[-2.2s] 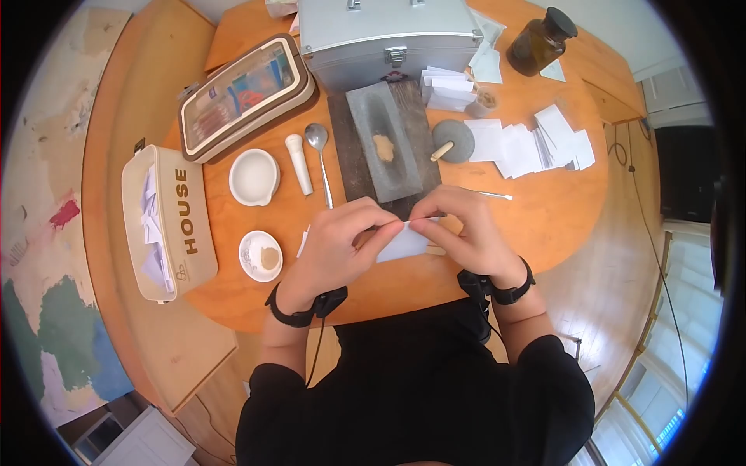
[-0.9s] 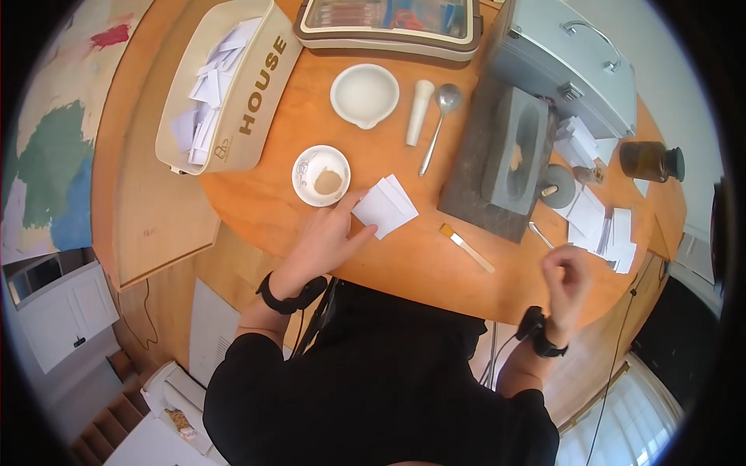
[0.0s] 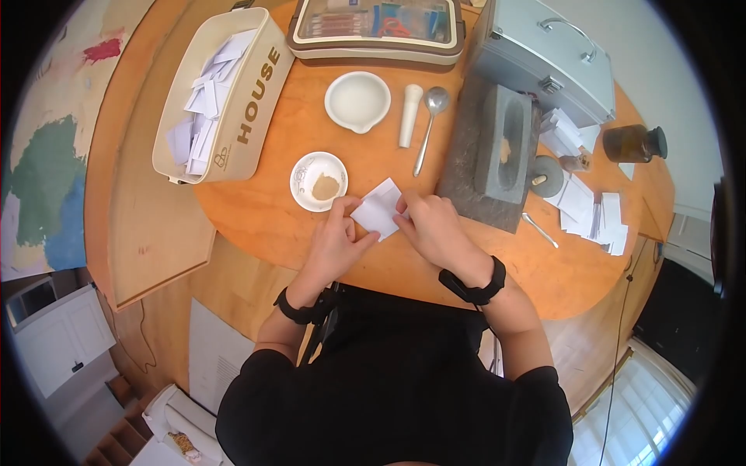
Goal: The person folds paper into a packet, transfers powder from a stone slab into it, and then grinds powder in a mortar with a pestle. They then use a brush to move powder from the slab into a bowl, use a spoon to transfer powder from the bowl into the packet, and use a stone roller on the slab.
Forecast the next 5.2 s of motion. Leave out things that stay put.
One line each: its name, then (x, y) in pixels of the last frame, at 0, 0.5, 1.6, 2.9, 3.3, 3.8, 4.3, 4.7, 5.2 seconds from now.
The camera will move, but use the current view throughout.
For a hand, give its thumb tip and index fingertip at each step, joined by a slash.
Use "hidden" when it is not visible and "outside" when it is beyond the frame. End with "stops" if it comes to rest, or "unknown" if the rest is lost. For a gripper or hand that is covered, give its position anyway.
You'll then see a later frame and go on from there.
white paper packet: (379, 211) (417, 224) (479, 230) (461, 188) (441, 189) (454, 192) (465, 193) (474, 194) (505, 186)
thin metal spatula: (540, 230) (540, 230) (540, 230) (529, 231) (544, 238) (491, 230) (479, 212) (493, 205) (507, 197)
left hand: (375, 236)/(359, 200) (400, 220)/(394, 220) (468, 226)/(474, 219) (422, 162)/(461, 183) (422, 143)/(457, 188) (444, 133)/(463, 188) (453, 134)/(473, 187) (470, 142)/(481, 188) (488, 132)/(493, 167)
right hand: (401, 218)/(406, 209) (436, 233)/(441, 224) (505, 220)/(501, 211) (545, 246)/(551, 243) (559, 257)/(562, 254) (546, 263)/(555, 254) (521, 257)/(535, 242) (518, 241)/(517, 221) (534, 226)/(524, 213)

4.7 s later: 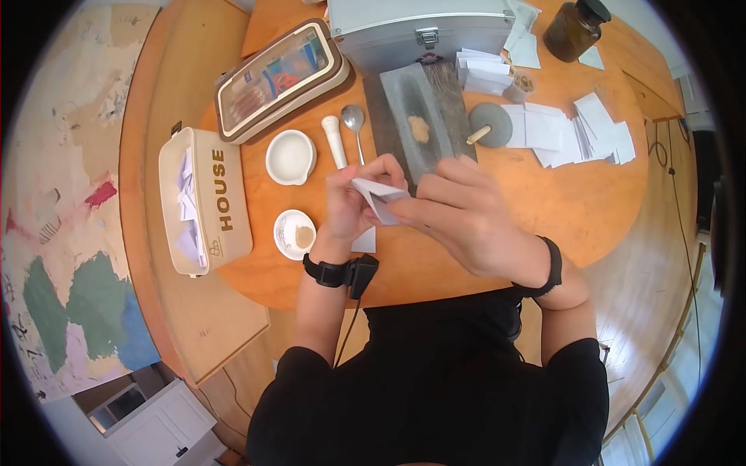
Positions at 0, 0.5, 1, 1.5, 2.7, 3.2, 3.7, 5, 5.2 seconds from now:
white paper packet: (379, 198) (391, 179) (402, 151) (380, 136) (406, 120) (412, 115) (413, 111) (366, 157) (376, 153)
thin metal spatula: (404, 194) (430, 175) (448, 161) (448, 121) (448, 150) (458, 161) (460, 162) hidden hidden
left hand: (344, 159)/(395, 185) (337, 148)/(384, 164) (354, 136)/(393, 152) (340, 127)/(388, 131) (421, 126)/(388, 121) (435, 122)/(394, 108) (424, 115)/(390, 107) (316, 125)/(386, 135) (324, 122)/(393, 137)
right hand: (428, 226)/(405, 210) (439, 202)/(422, 194) (470, 158)/(445, 154) (492, 126)/(469, 120) (480, 170)/(467, 159) (486, 179)/(471, 169) (488, 185)/(476, 174) (448, 197)/(425, 168) (438, 192)/(418, 168)

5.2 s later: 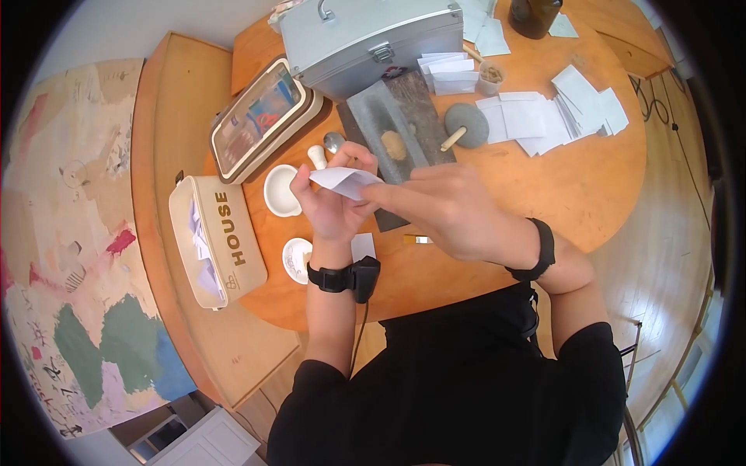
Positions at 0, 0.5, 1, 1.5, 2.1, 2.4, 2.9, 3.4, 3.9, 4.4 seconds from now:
white paper packet: (346, 182) (374, 153) (372, 138) (354, 132) (322, 167) (320, 191) (350, 173) (368, 153) (368, 149) (320, 148)
thin metal spatula: hidden hidden (425, 173) (476, 184) (491, 171) stops
small wooden-handled brush: (422, 240) (422, 240) (422, 240) (422, 240) (422, 240) (436, 243) (412, 182) (411, 160) (419, 155) (461, 190)
left hand: (293, 163)/(360, 163) (320, 151)/(365, 153) (392, 153)/(359, 135) (329, 148)/(338, 137) (276, 161)/(326, 154) (274, 168)/(339, 174) (301, 162)/(353, 151) (375, 159)/(367, 140) (365, 156)/(362, 140) (271, 159)/(322, 145)
right hand: (406, 210)/(378, 193) (429, 166)/(404, 161) (452, 184)/(436, 168) (507, 199)/(498, 184) (476, 236)/(476, 226) (465, 248)/(467, 238) (446, 188)/(445, 178) (428, 167)/(426, 163) (435, 160)/(427, 156) (501, 205)/(493, 199)

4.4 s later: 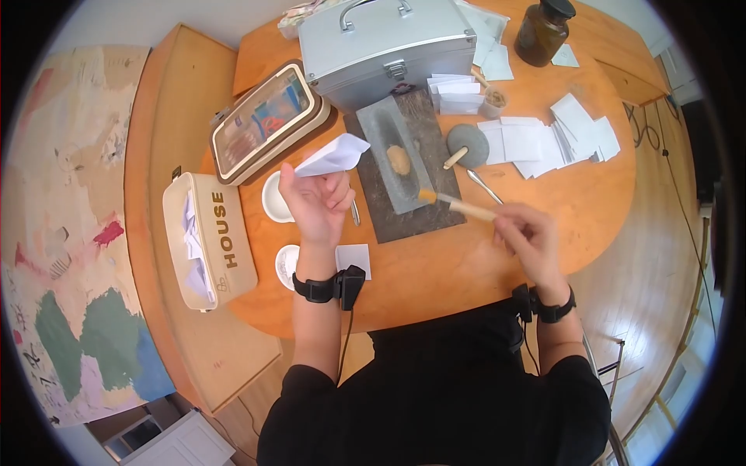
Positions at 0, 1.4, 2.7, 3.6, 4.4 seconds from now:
white paper packet: (335, 155) (420, 255) (563, 115) stops
white paper packet: (353, 259) (353, 259) (353, 259) (335, 262) (355, 259)
small wooden-handled brush: (462, 206) hidden (418, 248) stops
left hand: (280, 161)/(332, 153) (391, 241)/(408, 235) (322, 261)/(313, 255) (305, 266)/(303, 267) (325, 242)/(328, 251)
right hand: (499, 223)/(490, 217) (430, 238)/(414, 237) (542, 137)/(538, 129) (371, 309)/(339, 287) (357, 266)/(339, 254)

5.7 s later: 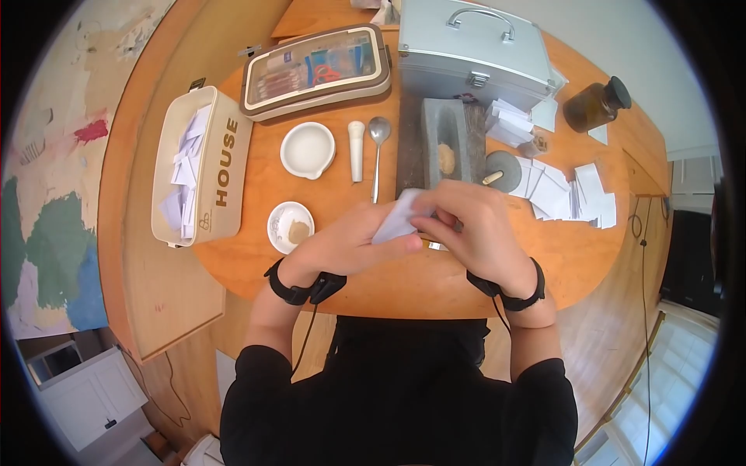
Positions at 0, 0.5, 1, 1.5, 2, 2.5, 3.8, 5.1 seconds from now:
white paper packet: (400, 218) (404, 218) (422, 204) (424, 194) (423, 201) (383, 187) (410, 195) (455, 182)
thin metal spatula: (503, 219) (503, 219) (503, 219) (503, 219) (503, 219) (503, 219) (477, 221) hidden
left hand: (418, 242)/(424, 226) (419, 240)/(414, 219) (402, 222)/(416, 204) (408, 207)/(425, 183) (384, 189)/(416, 191) (355, 161)/(389, 175) (376, 155)/(407, 185) (433, 150)/(434, 168)
right hand: (425, 221)/(426, 212) (428, 228)/(425, 219) (428, 227)/(426, 217) (432, 220)/(430, 211) (428, 229)/(434, 219) (522, 238)/(527, 234) (507, 256)/(510, 237) (492, 197)/(471, 193)

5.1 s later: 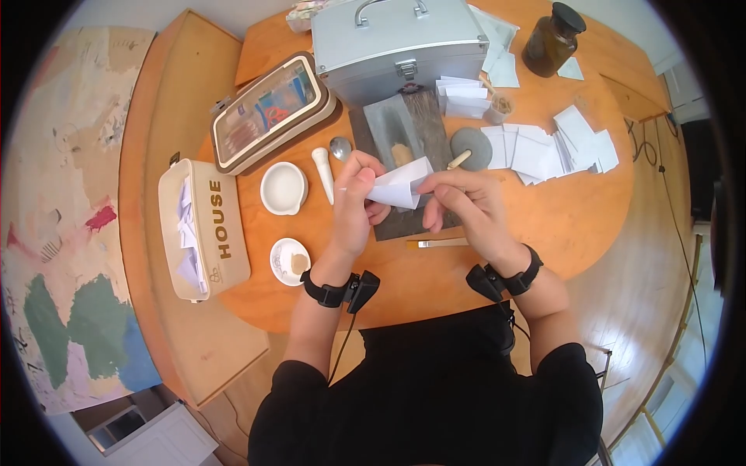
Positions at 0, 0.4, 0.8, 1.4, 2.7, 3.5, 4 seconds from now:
white paper packet: (400, 185) (367, 160) (353, 154) (383, 149) (353, 154) (379, 167) (354, 179)
thin metal spatula: hidden (419, 163) (421, 152) hidden (461, 191) (501, 191) (501, 191)
left hand: (365, 163)/(378, 177) (330, 154)/(355, 162) (317, 151)/(347, 155) (385, 152)/(356, 148) (314, 140)/(345, 147) (335, 146)/(359, 157) (314, 150)/(345, 166)
right hand: (442, 188)/(420, 190) (466, 161)/(441, 161) (461, 157)/(442, 151) (471, 191)/(454, 179) (506, 204)/(487, 195) (473, 247)/(473, 234) (486, 254)/(493, 250)

